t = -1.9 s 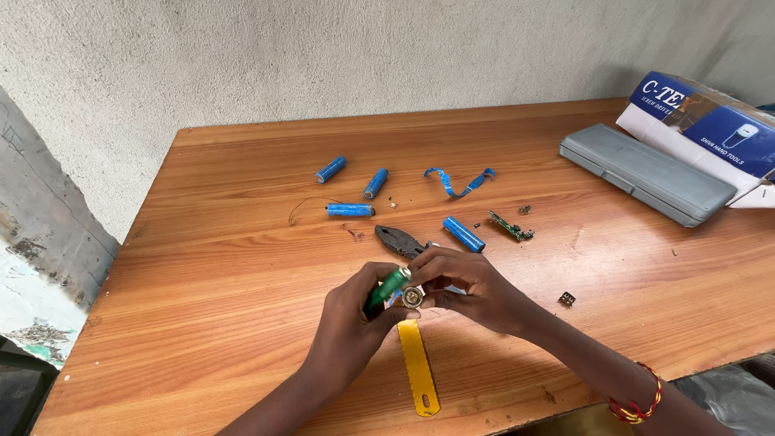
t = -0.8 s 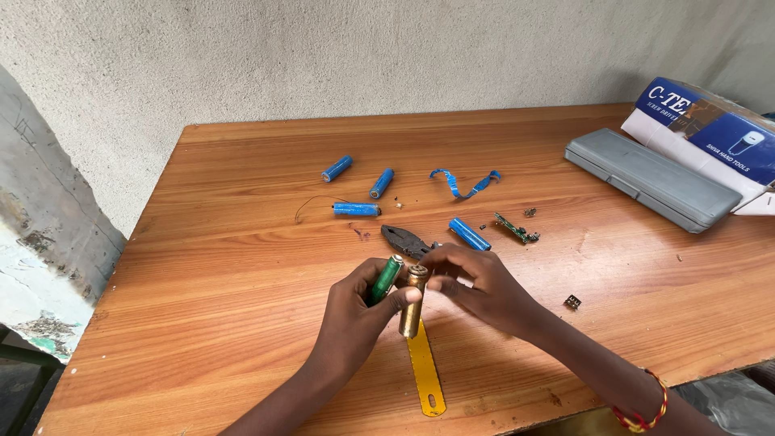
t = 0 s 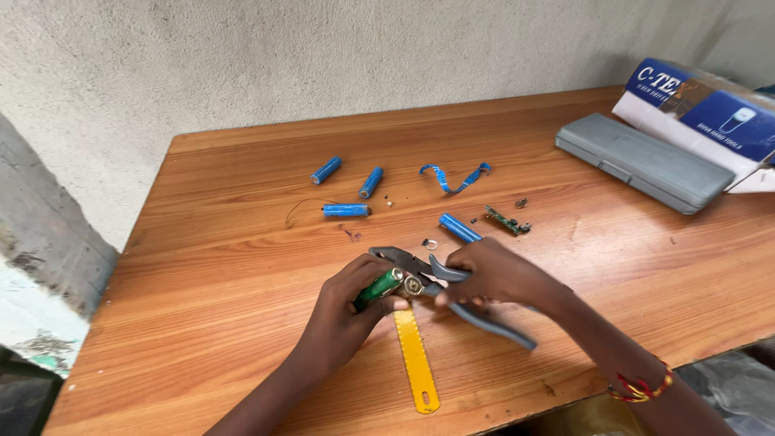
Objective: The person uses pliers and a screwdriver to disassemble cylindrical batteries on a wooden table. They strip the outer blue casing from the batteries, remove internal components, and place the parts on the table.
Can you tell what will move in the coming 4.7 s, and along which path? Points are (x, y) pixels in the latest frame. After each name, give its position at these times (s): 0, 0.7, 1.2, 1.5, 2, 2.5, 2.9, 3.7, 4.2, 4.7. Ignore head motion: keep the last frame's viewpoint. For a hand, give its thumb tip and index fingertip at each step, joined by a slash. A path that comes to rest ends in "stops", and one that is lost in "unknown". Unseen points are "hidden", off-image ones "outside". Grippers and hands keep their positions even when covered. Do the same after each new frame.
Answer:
bare metal battery cell: (411, 287) (388, 272) (376, 283) (370, 289) (371, 287) hidden hidden hidden (383, 278) (389, 277)
green-handled screwdriver: (379, 287) (370, 275) (360, 283) (359, 279) (359, 279) (362, 281) (362, 282) (365, 283) (373, 290) (372, 291)
gray-handled pliers: (426, 272) (463, 288) (442, 302) (436, 305) (437, 306) (437, 306) (437, 308) (439, 308) (452, 300) (462, 298)
left hand: (406, 305)/(400, 276) (378, 283)/(378, 262) (344, 291)/(374, 272) (352, 289)/(371, 271) (357, 287)/(367, 271) (350, 289)/(370, 272) (351, 288)/(371, 270) (359, 289)/(372, 273) (363, 295)/(383, 269) (371, 294)/(384, 267)
right hand: (440, 306)/(456, 294) (497, 307)/(499, 292) (465, 321)/(476, 302) (458, 326)/(472, 308) (460, 326)/(471, 305) (463, 326)/(473, 309) (455, 340)/(474, 310) (464, 347)/(470, 306) (472, 341)/(477, 289) (476, 338)/(485, 287)

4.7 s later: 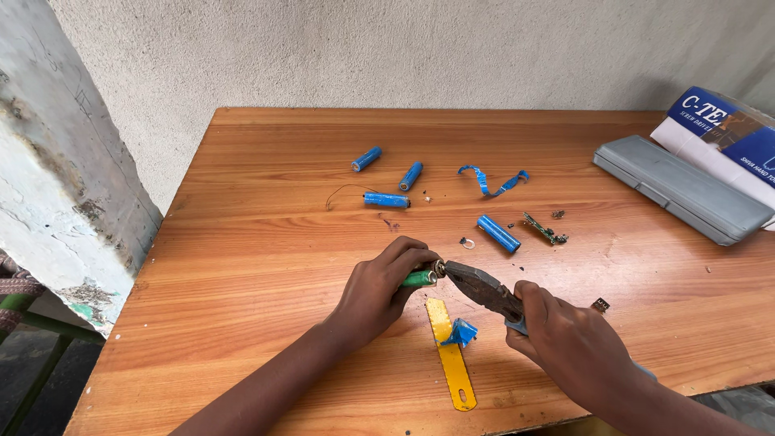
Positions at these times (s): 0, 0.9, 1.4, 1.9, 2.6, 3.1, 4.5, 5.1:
bare metal battery cell: (435, 268) (434, 270) (427, 282) (428, 286) (427, 290) hidden hidden hidden
green-handled screwdriver: (417, 280) (417, 280) (415, 290) (415, 294) (417, 297) (418, 306) stops
gray-handled pliers: (499, 298) (502, 309) (487, 323) (491, 320) (486, 315) stops
left hand: (414, 282)/(432, 258) (410, 283)/(435, 261) (399, 289)/(429, 272) (402, 288)/(427, 276) (404, 293)/(427, 278) (404, 296)/(430, 286) stops
right hand: (509, 339)/(522, 291) (515, 343)/(514, 297) (494, 347)/(499, 315) (502, 338)/(508, 314) (499, 334)/(504, 309) (495, 335)/(502, 313) (496, 352)/(494, 302) (495, 342)/(499, 303)

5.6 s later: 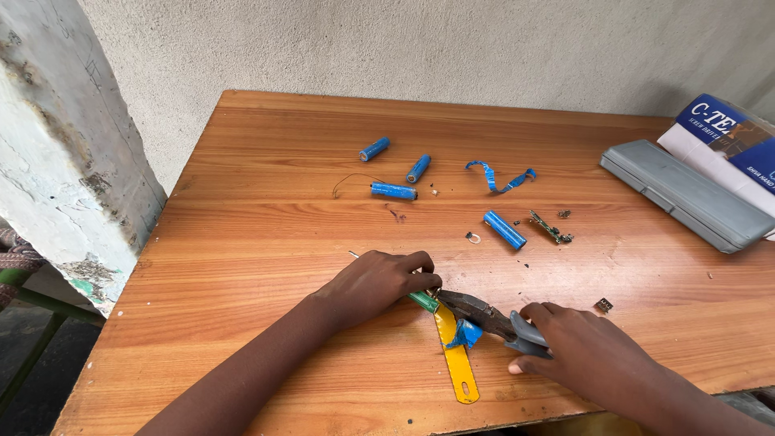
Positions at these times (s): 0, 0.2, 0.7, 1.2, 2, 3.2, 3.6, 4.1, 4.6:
bare metal battery cell: hidden hidden hidden hidden hidden (412, 236) (415, 245) (418, 249) (419, 256)
green-handled screwdriver: (423, 299) (424, 300) (425, 300) (427, 302) (419, 285) (395, 247) (401, 257) (405, 260) (408, 266)
gray-handled pliers: (490, 320) (494, 320) (495, 319) (492, 320) (488, 299) (480, 267) (476, 273) stops
left hand: (413, 290)/(436, 284) (412, 290)/(437, 283) (412, 288)/(436, 280) (415, 290)/(435, 279) (406, 279)/(429, 264) (393, 252)/(412, 227) (389, 261)/(414, 237) (394, 261)/(419, 239) (393, 262)/(419, 243)
right hand: (509, 366)/(527, 324) (517, 361)/(532, 330) (523, 360)/(523, 319) (513, 360)/(518, 329) (486, 318)/(512, 330) (470, 288)/(496, 297) (480, 298)/(499, 295) (471, 310)/(496, 295) (477, 306)/(511, 291)

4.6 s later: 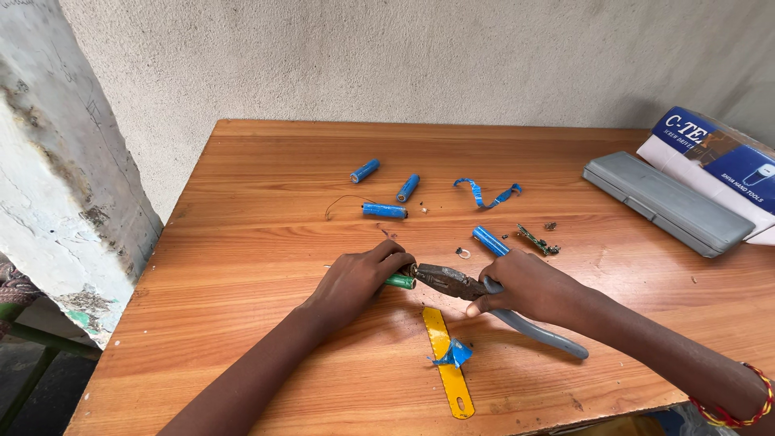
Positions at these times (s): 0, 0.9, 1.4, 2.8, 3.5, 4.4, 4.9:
bare metal battery cell: (409, 270) (406, 276) (407, 275) (405, 262) (400, 256) (404, 263) (410, 270)
green-handled screwdriver: (400, 281) (398, 286) (397, 285) (393, 272) (388, 270) (389, 259) (397, 264)
gray-handled pliers: (467, 288) (464, 287) (467, 285) (465, 279) (476, 273) (469, 290) (469, 290)
left hand: (384, 277)/(409, 258) (385, 280)/(408, 264) (385, 280)/(410, 264) (378, 279)/(405, 254) (385, 274)/(402, 250) (397, 274)/(400, 255) (402, 278)/(403, 260)
right hand: (468, 318)/(501, 301) (465, 315)/(502, 299) (462, 312)/(502, 297) (451, 294)/(489, 312) (461, 290)/(489, 307) (453, 275)/(456, 259) (424, 268)/(423, 257)

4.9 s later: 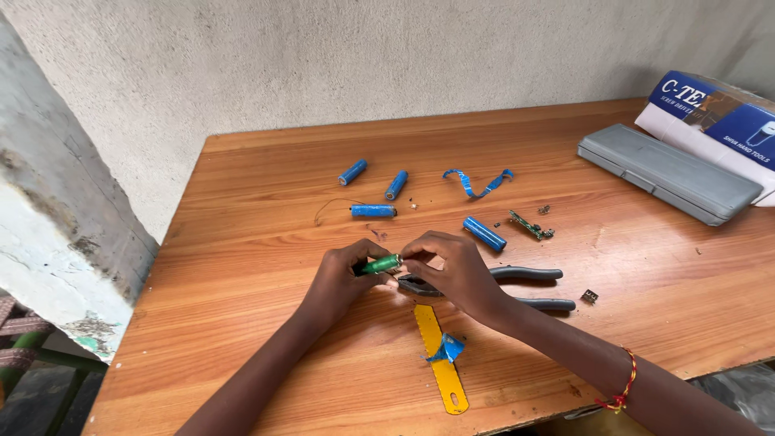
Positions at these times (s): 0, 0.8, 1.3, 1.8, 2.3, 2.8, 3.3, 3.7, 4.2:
bare metal battery cell: (395, 269) (390, 272) (386, 275) (378, 254) (377, 253) (375, 250) (381, 259) (388, 268) (377, 255)
green-handled screwdriver: (380, 264) (389, 277) (403, 266) (446, 252) (447, 254) (431, 266) (434, 272) (435, 267) (418, 275)
left hand: (388, 277)/(387, 259) (391, 287)/(398, 265) (393, 277)/(392, 259) (389, 266)/(377, 251) (389, 266)/(376, 253) (390, 257)/(374, 242) (392, 271)/(381, 265) (389, 279)/(381, 272) (389, 266)/(377, 257)
right hand: (407, 266)/(405, 255) (409, 274)/(410, 266) (433, 271)/(418, 251) (475, 254)/(471, 241) (476, 256)/(472, 242) (458, 290)/(452, 263) (453, 293)/(444, 261) (455, 287)/(440, 263) (438, 294)/(432, 270)

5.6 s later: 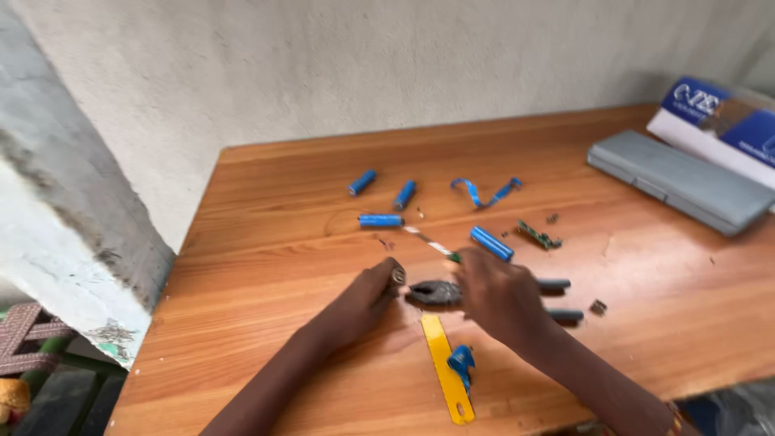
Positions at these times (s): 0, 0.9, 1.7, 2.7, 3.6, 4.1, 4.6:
bare metal battery cell: (397, 277) (386, 273) (391, 281) (380, 268) (406, 289) stops
green-handled screwdriver: (446, 252) (426, 284) (427, 295) (417, 281) (444, 254) (431, 281) (418, 283)
left hand: (401, 285)/(394, 283) (402, 281)/(388, 285) (397, 291)/(384, 286) (392, 279)/(378, 276) (409, 302)/(399, 292) (415, 304)/(398, 296) (415, 307)/(405, 295)
right hand: (461, 273)/(469, 268) (453, 304)/(441, 281) (446, 321)/(439, 289) (438, 301)/(439, 285) (439, 270)/(442, 279) (411, 292)/(416, 278) (417, 298)/(417, 259)

